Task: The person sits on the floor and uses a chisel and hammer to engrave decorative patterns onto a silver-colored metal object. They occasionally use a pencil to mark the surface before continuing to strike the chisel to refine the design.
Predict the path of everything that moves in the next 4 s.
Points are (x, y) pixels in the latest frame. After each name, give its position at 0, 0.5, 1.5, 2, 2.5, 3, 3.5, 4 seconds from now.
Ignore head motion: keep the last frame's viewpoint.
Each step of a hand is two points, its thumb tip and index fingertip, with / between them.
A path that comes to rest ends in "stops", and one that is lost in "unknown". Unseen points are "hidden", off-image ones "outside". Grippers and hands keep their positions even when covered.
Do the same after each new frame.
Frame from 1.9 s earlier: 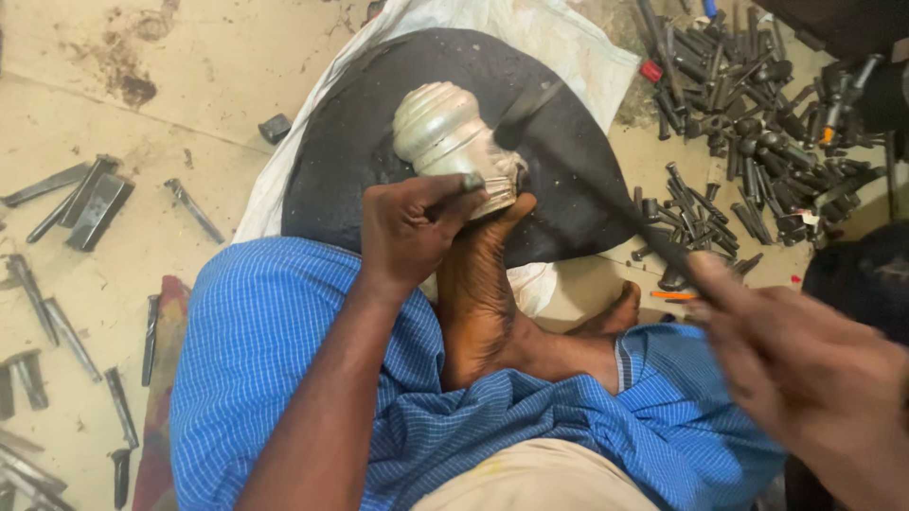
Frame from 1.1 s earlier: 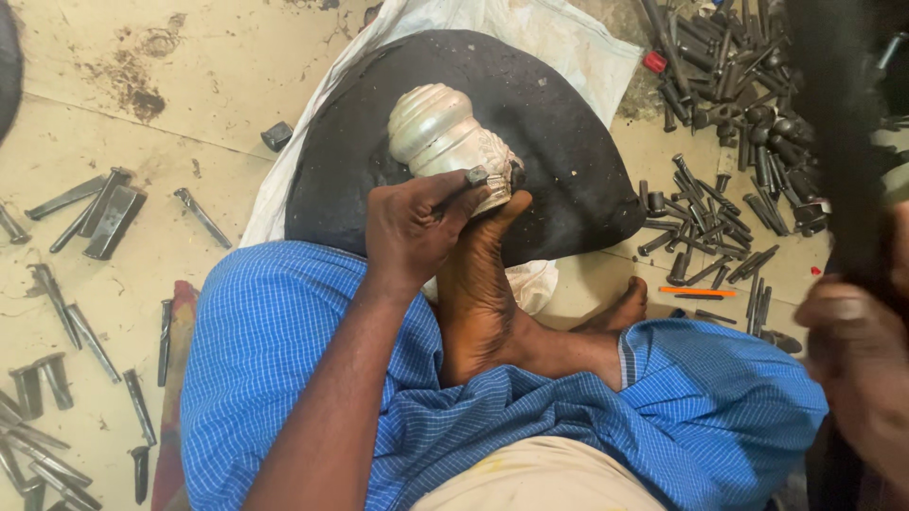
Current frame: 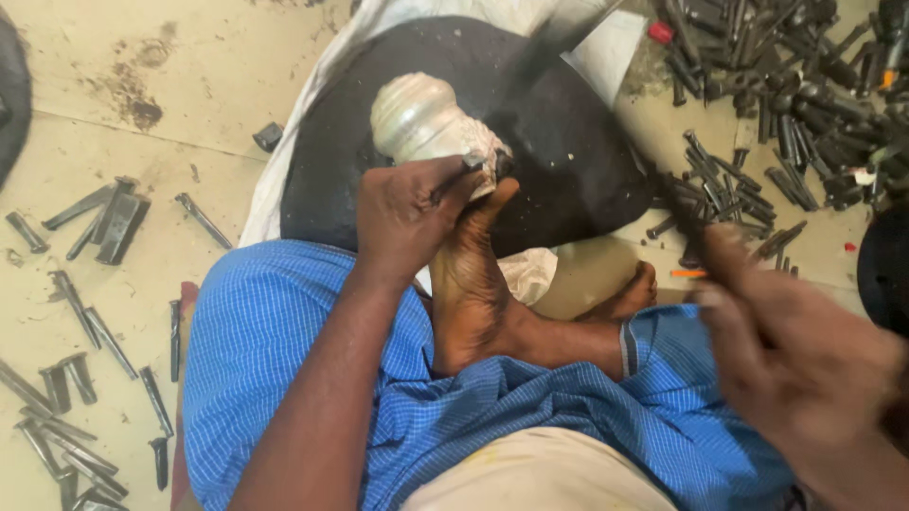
black-handled cross-peen hammer: (658, 177) (742, 171) (602, 212) (776, 148) (501, 69) (477, 94) (568, 121) (580, 92)
small steel chisel: (470, 165) (479, 164) (495, 155) (284, 140) (388, 155) (357, 130) (349, 156) (386, 142)
engraved silver metal ornament: (436, 133) (436, 133) (436, 133) (436, 133) (435, 138) (425, 128) (415, 125) (415, 125)
left hand: (478, 175)/(458, 184) (486, 176)/(470, 179) (511, 165)/(490, 166) (341, 117)/(338, 137) (399, 149)/(403, 154) (368, 132)/(374, 139) (367, 167)/(356, 146) (402, 153)/(393, 134)
right hand: (691, 287)/(692, 235) (707, 295)/(725, 256) (671, 294)/(685, 251) (679, 262)/(688, 221) (503, 140)/(502, 136) (483, 172)/(488, 168) (610, 198)/(618, 156) (651, 177)/(651, 104)

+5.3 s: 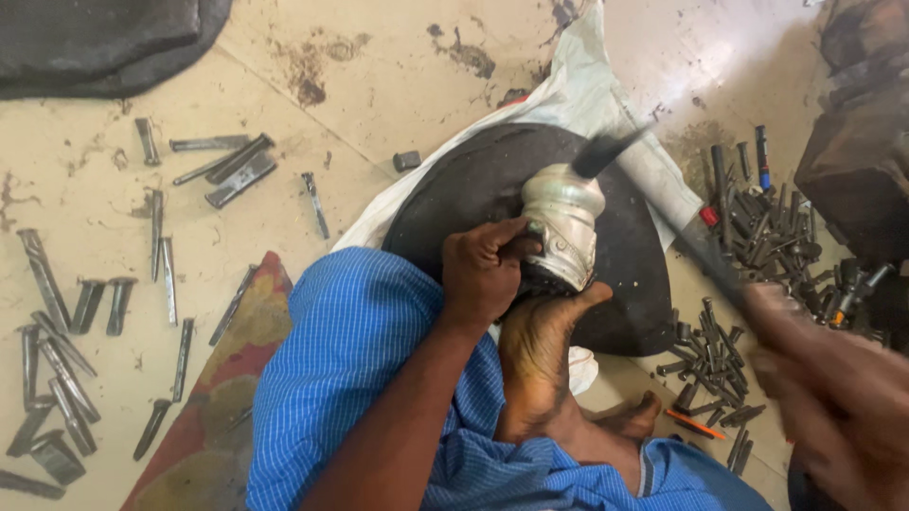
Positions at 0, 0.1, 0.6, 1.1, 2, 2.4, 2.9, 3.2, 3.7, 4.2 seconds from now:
black-handled cross-peen hammer: (696, 248) (829, 248) (643, 274) (736, 292) (747, 326) (691, 334) (730, 343) (688, 326) (685, 305) (719, 291)
small steel chisel: (534, 233) (535, 234) (541, 238) (548, 243) (559, 250) (562, 253) (564, 242) (543, 239) stops
left hand: (524, 241)/(534, 219) (523, 242)/(533, 220) (533, 247)/(542, 226) (530, 252)/(544, 230) (537, 256)/(552, 235) (535, 263)/(555, 238) (547, 251)/(563, 227) (541, 248)/(545, 228) stops
right hand: (739, 367)/(745, 303) (752, 363)/(770, 300) (717, 385)/(723, 312) (732, 407)/(732, 352) (720, 417)/(730, 360) (710, 412)/(726, 359) (717, 424)/(754, 373) (696, 415)/(714, 365) (711, 410)/(732, 357) (698, 385)/(722, 325)

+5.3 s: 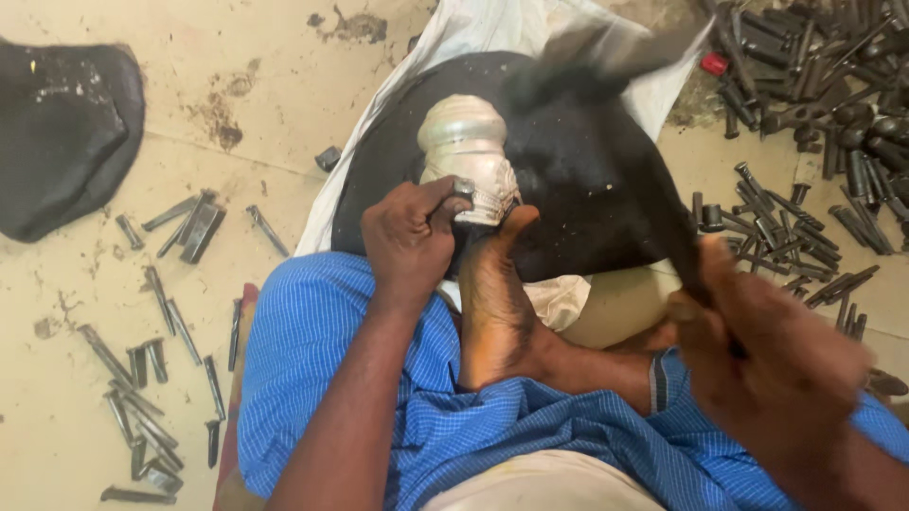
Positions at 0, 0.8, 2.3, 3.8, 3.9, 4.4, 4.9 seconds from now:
black-handled cross-peen hammer: (660, 206) (590, 232) (664, 248) (627, 269) (604, 267) (621, 269) (645, 319)
small steel chisel: (462, 190) (476, 194) (490, 199) (501, 202) (502, 204) (356, 197) (428, 173)
engraved silver metal ornament: (467, 158) (467, 158) (467, 158) (467, 158) (467, 158) (467, 158) (486, 160)
left hand: (466, 199)/(458, 184) (475, 204)/(467, 185) (463, 211)/(479, 195) (510, 217)/(497, 212) (498, 210)/(487, 201) (355, 185)/(360, 185) (434, 179)/(424, 170)
right hand: (656, 292)/(667, 232) (650, 316)/(653, 271) (653, 321)/(675, 283) (633, 328)/(642, 294) (632, 331)/(641, 293) (629, 302)/(646, 256) (469, 171)/(500, 86)

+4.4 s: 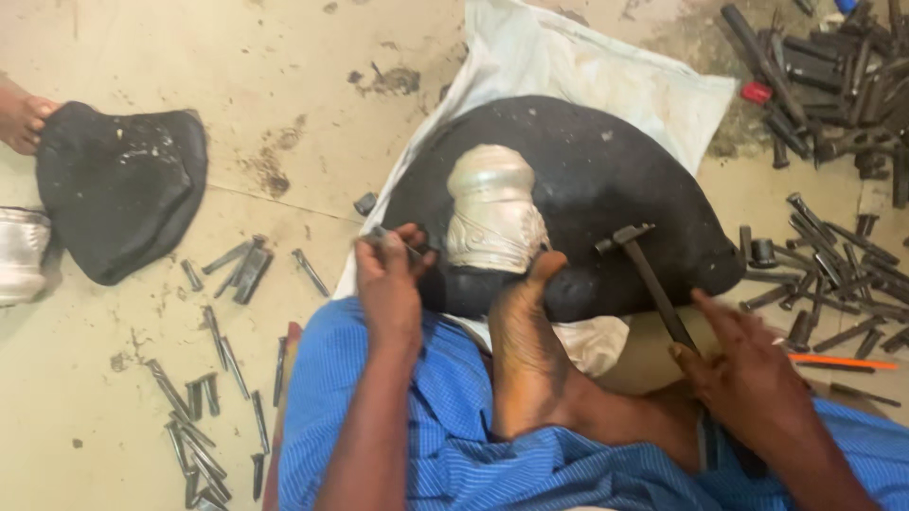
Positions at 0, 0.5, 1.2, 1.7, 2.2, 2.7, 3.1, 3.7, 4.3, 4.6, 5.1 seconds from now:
black-handled cross-peen hammer: (665, 309) (692, 368) (692, 368) (692, 368) (677, 337) (666, 312) (810, 243) (742, 163) (728, 181) (723, 84) (770, 113)
small steel chisel: (392, 241) (462, 215) (502, 188) (513, 181) (546, 204) (441, 201) (489, 192) (523, 190) stops
engraved silver metal ornament: (494, 209) (518, 204) (557, 204) (563, 211) (583, 216) (563, 217) stops
left hand: (391, 230)/(396, 229) (467, 220)/(458, 210) (510, 193)/(507, 174) (521, 192)/(524, 187) (551, 209)/(556, 194) (452, 210)/(445, 190) (507, 208)/(504, 188) (526, 209)/(531, 188) stops
right hand: (674, 344)/(692, 295) (501, 215)/(530, 130) (565, 211)/(597, 144) (577, 235)/(603, 158) (583, 250)/(613, 178) (661, 359)/(674, 304) (837, 344)/(853, 300) (844, 263)/(867, 200) (900, 283)/outside (767, 238)/(771, 176) (905, 221)/(906, 169)

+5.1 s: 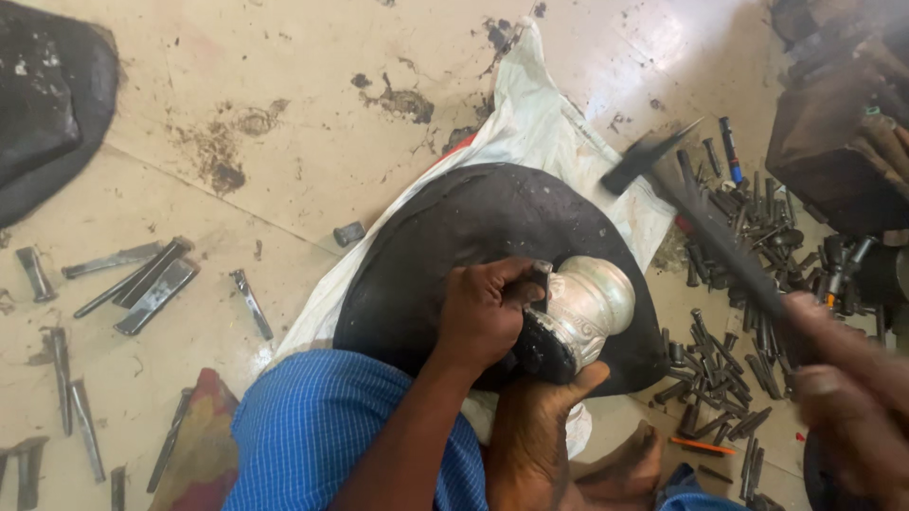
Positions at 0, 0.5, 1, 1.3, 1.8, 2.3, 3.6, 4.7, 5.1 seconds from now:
black-handled cross-peen hammer: (739, 265) (767, 261) (805, 255) (798, 285) (670, 341) (874, 291) hidden (726, 401) (747, 477)
small steel chisel: (541, 274) (541, 274) (542, 278) (550, 283) (551, 286) (560, 289) (578, 302) (591, 309) (558, 308)
left hand: (538, 289)/(546, 269) (539, 291)/(545, 272) (539, 290)/(548, 270) (545, 295)/(554, 271) (544, 296)/(556, 273) (551, 301)/(564, 278) (548, 313)/(578, 290) (557, 319)/(587, 295) (554, 313)/(566, 296)
right hand: (805, 370)/(801, 329) (762, 382)/(768, 335) (839, 379)/(848, 328) (847, 392)/(855, 343) (767, 430)/(777, 383) (873, 453)/(893, 408) (776, 500)/(800, 463) outside/(800, 488) outside

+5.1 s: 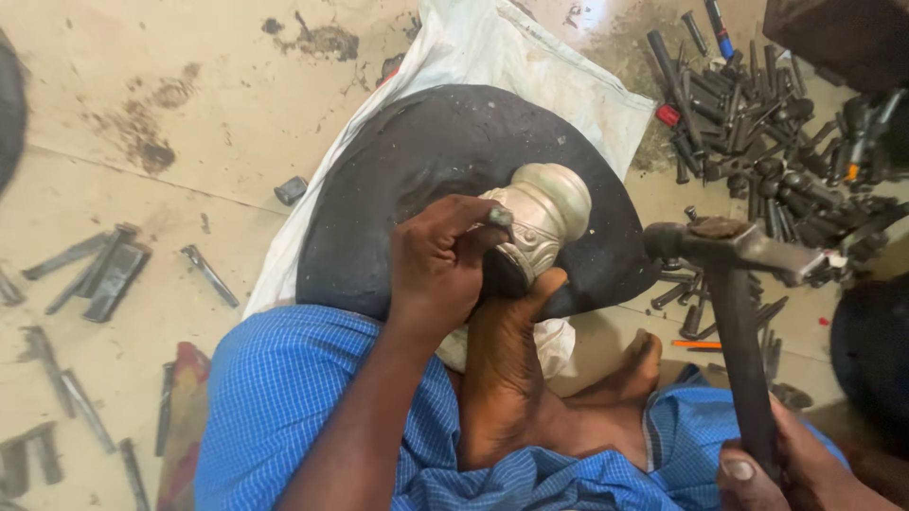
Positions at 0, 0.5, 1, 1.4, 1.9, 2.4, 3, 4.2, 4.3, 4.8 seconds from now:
black-handled cross-peen hammer: (744, 362) (659, 343) (627, 290) (767, 269) (671, 301) (851, 404) (669, 324) (803, 429) (770, 401) (704, 332)
small steel chisel: (497, 220) (498, 200) (491, 203) (499, 206) (500, 206) (508, 217) (517, 225) (521, 237) stops
left hand: (495, 226)/(502, 206) (491, 213)/(498, 193) (485, 217)/(489, 195) (489, 219)/(499, 198) (487, 220)/(499, 197) (494, 228)/(509, 205) (499, 233)/(516, 213) (486, 248)/(524, 222) (484, 249)/(522, 224) (490, 249)/(525, 230)
right hand: (736, 443)/(748, 405) (668, 431)/(684, 371) (648, 393)/(664, 324) (687, 380)/(723, 305) (681, 393)/(708, 330) (703, 400)/(735, 343) (671, 399)/(695, 346) (709, 426)/(693, 423) (667, 423)/(663, 410) (679, 417)/(715, 375)

